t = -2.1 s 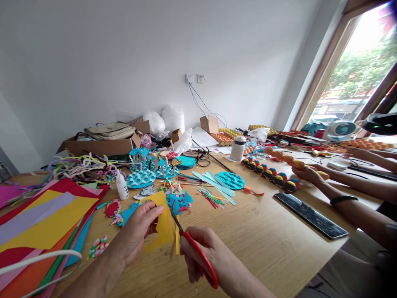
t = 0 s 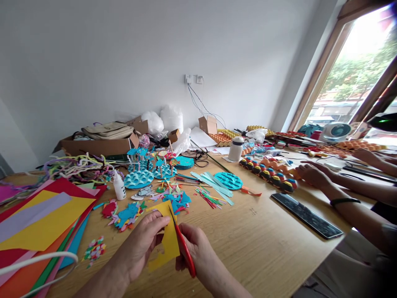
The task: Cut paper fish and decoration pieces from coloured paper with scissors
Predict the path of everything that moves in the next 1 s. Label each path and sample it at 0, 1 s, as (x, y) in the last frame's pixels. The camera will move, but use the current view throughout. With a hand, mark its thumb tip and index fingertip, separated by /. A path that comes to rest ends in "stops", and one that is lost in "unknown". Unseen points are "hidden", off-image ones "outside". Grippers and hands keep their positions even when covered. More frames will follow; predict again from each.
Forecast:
left hand: (174, 218)/(164, 225) (178, 228)/(173, 238)

